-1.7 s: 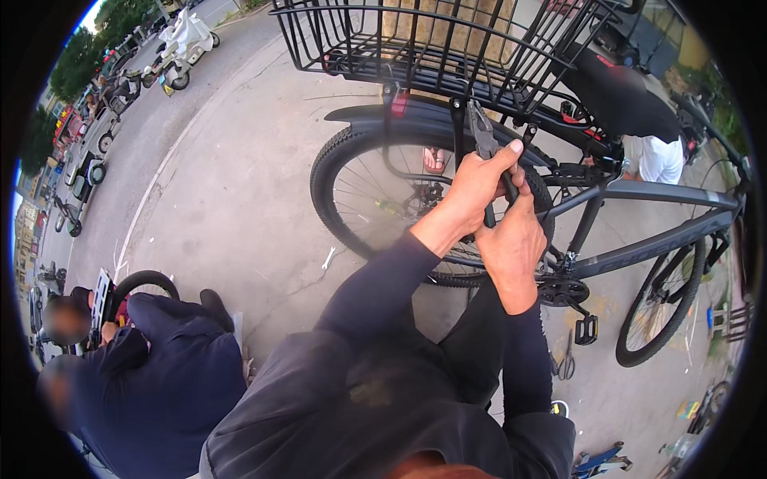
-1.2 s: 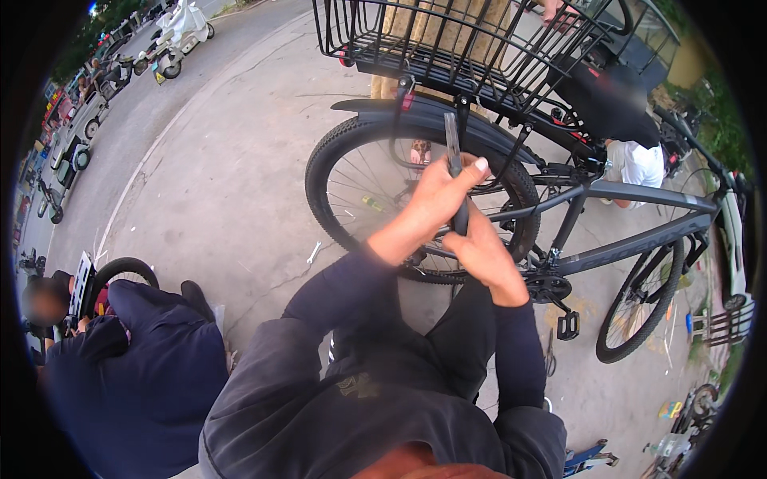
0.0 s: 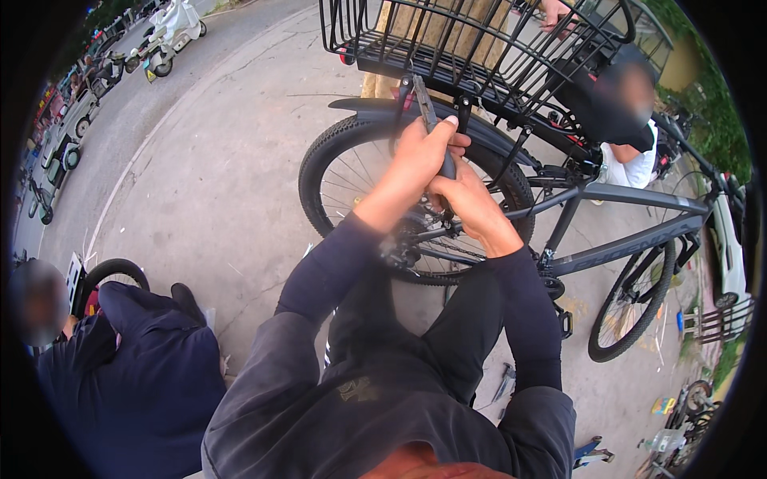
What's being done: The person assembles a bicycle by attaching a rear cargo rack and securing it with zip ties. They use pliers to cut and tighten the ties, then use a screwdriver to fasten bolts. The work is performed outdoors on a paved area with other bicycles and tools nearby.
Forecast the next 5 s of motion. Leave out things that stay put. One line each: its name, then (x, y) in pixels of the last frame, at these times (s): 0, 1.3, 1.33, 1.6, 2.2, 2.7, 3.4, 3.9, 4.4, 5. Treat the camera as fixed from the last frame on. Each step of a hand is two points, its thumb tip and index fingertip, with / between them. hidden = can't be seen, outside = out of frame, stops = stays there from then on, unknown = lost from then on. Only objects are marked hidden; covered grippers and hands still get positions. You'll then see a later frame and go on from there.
pliers with dark green handles: (434, 129) (432, 131) (432, 129) (427, 125) (424, 116) (423, 133) (423, 133) (418, 132) (482, 231) (498, 186)
left hand: (453, 119)/(453, 126) (464, 134)/(461, 130) (463, 132)/(461, 129) (460, 127)/(456, 137) (426, 104)/(431, 118) (418, 98)/(422, 110) (444, 117)/(441, 142) (441, 121)/(441, 143) (449, 126)/(443, 117) (472, 107)/(477, 110)
right hand: (428, 180)/(422, 164) (441, 176)/(461, 157) (441, 176)/(462, 157) (436, 172)/(463, 166) (430, 182)/(443, 173) (459, 133)/(429, 155) (436, 178)/(420, 179) (430, 181)/(415, 151) (472, 274)/(472, 240) (498, 231)/(528, 196)

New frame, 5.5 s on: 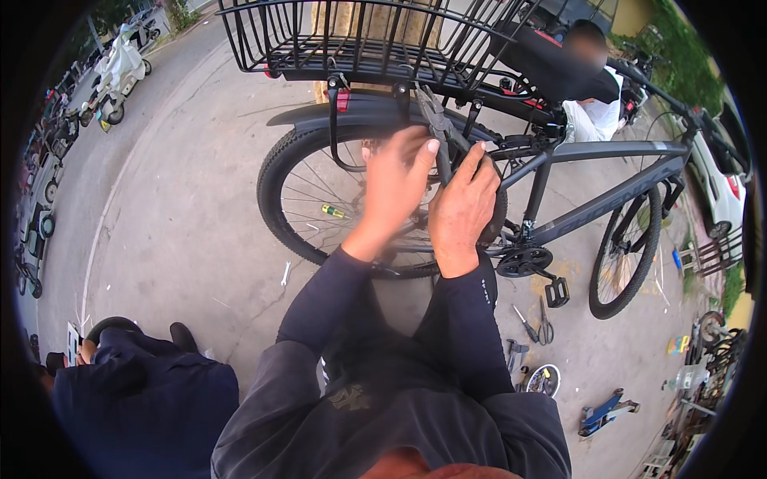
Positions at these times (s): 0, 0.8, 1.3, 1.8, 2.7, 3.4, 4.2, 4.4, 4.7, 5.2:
pliers with dark green handles: (443, 134) (433, 126) (427, 129) (417, 129) (426, 138) (419, 136) (412, 144) (386, 138) (372, 126) (385, 139)
left hand: (434, 145)/(420, 131) (426, 137)/(428, 131) (426, 142)/(423, 131) (409, 133)/(431, 131) (428, 138)/(419, 129) (434, 140)/(425, 147) (402, 122)/(403, 149) (394, 105)/(386, 139) (393, 90)/(363, 135) (391, 100)/(387, 149)
right hand: (457, 174)/(483, 143) (453, 172)/(474, 142) (445, 177)/(462, 155) (433, 181)/(450, 170) (421, 183)/(449, 152) (395, 181)/(394, 167) (395, 191)/(379, 161) (372, 135)/(356, 126) (353, 110)/(333, 114) (359, 134)/(349, 133)

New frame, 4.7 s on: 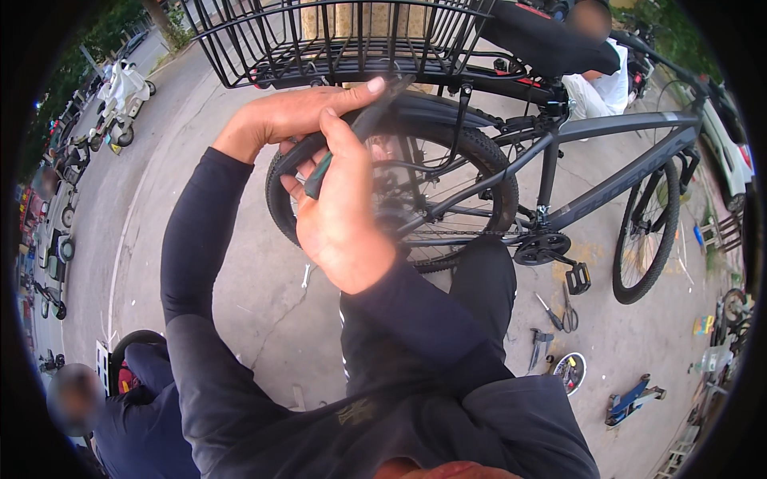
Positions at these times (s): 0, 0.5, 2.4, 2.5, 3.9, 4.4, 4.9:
pliers with dark green handles: (360, 126) (373, 138) (419, 184) (416, 216) (549, 393) (563, 358) (563, 372)
length of thin silver wire: hidden hidden hidden hidden (533, 357) (505, 369) (505, 371)
left hand: (376, 88)/(355, 135) (376, 98)/(380, 147) (446, 212)/(441, 183) (456, 228)/(447, 195) (470, 321)/(467, 317) (540, 290)/(535, 294) (504, 260)/(505, 265)
right hand: (334, 113)/(317, 119) (343, 136)/(335, 137) (414, 255)/(408, 223) (416, 264)/(417, 234) (536, 396)/(532, 388) (541, 362)/(543, 365) (550, 366)/(550, 370)

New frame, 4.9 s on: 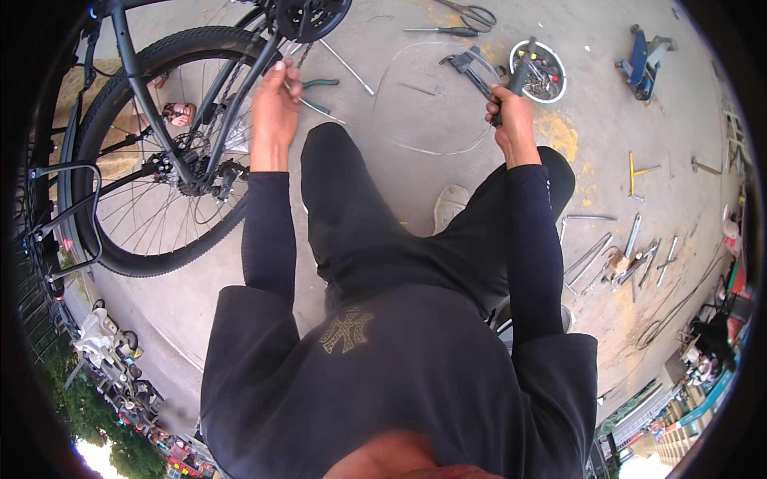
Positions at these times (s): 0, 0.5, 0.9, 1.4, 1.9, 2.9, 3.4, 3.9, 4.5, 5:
pliers with dark green handles: (516, 79) (502, 84) (478, 97) (464, 98) (448, 105) (476, 125) (508, 117) (572, 111) (469, 84) (537, 76)
length of thin silver wire: (419, 150) (398, 139) (387, 142) (362, 114) (353, 134) (355, 131) (410, 126) (424, 93) (391, 118) (417, 153)
left hand: (281, 66)/(293, 63) (328, 99)/(335, 93) (320, 105)/(326, 102) (401, 144)/(390, 130) (406, 156)/(404, 153) (414, 162)/(425, 150) (450, 143)/(464, 136) (392, 94)/(412, 89) (307, 72)/(311, 64) (327, 57)/(334, 61)
right hand: (491, 85)/(498, 88) (484, 81)/(479, 80) (453, 114)/(455, 107) (434, 132)/(441, 119) (427, 145)/(433, 130) (510, 141)/(492, 113) (538, 138)/(534, 121) (563, 142)/(558, 132) (446, 93)/(449, 95) (505, 73)/(517, 71)

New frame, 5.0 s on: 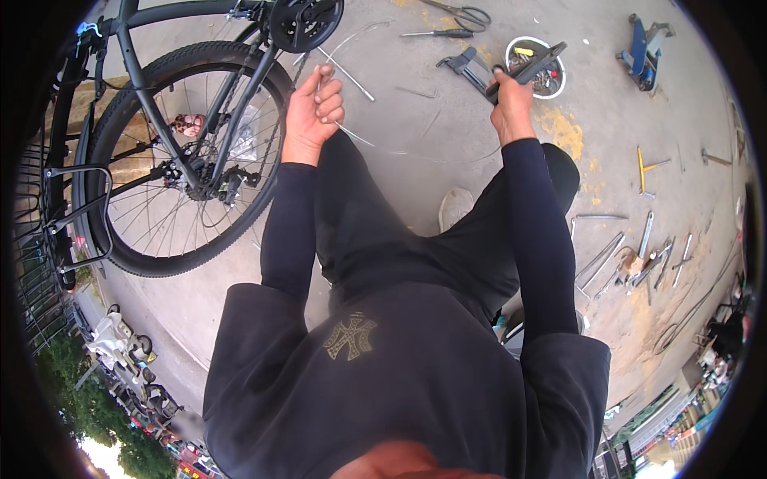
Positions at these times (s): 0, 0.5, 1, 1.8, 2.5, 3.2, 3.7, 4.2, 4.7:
pliers with dark green handles: (527, 69) (472, 90) (528, 109) (593, 86) (490, 423) hidden hidden hidden (42, 351)
length of thin silver wire: (407, 154) (377, 142) (409, 138) (488, 151) (207, 434) hidden hidden hidden hidden
left hand: (316, 68)/(322, 72) (315, 55)/(325, 59) (327, 60)/(337, 52) (401, 89)/(393, 85) (174, 282)/(219, 307) unknown
right hand: (494, 69)/(507, 67) (451, 89)/(444, 88) (500, 113)/(497, 111) (585, 91)/(574, 82) (465, 475)/(451, 404) unknown

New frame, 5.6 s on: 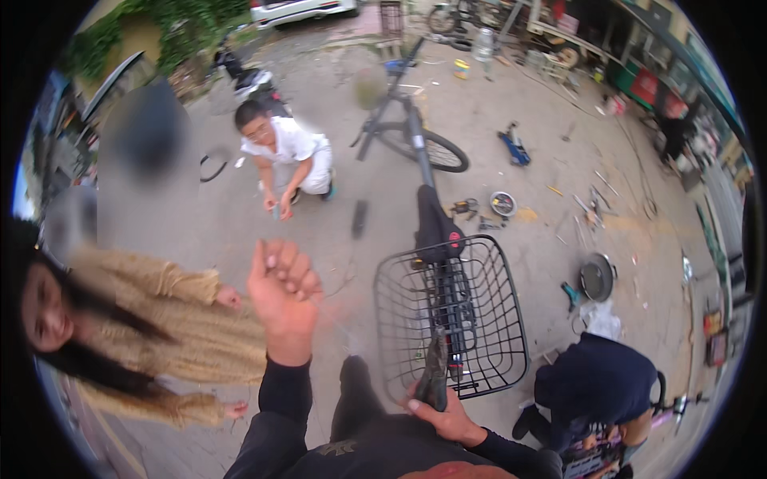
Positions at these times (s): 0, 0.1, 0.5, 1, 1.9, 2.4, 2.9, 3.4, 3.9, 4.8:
pliers with dark green handles: (434, 371) (414, 358) (377, 297) (395, 355) (260, 351) (261, 342) (353, 404) (412, 395) (400, 374) (393, 348)
length of thin silver wire: (337, 346) (337, 310) (348, 224) (423, 291) hidden hidden (361, 389) (403, 370) (398, 356) (404, 358)
left hand: (262, 239)/(270, 260) (254, 214)/(260, 233) (320, 110)/(320, 131) (456, 139)/(455, 174) (348, 420)/(321, 404) (323, 422)/(307, 405) (369, 383)/(369, 384) (398, 355)/(396, 354) (398, 342)/(396, 345) (401, 332)/(399, 337)
right hand: (410, 403)/(407, 396) (389, 384)/(387, 375) (349, 311)/(359, 309) (358, 339)/(367, 340) (272, 336)/(274, 340) (275, 338)/(278, 350) (344, 389)/(346, 393) (397, 392)/(402, 396) (386, 376)/(388, 379) (380, 341)/(383, 342)

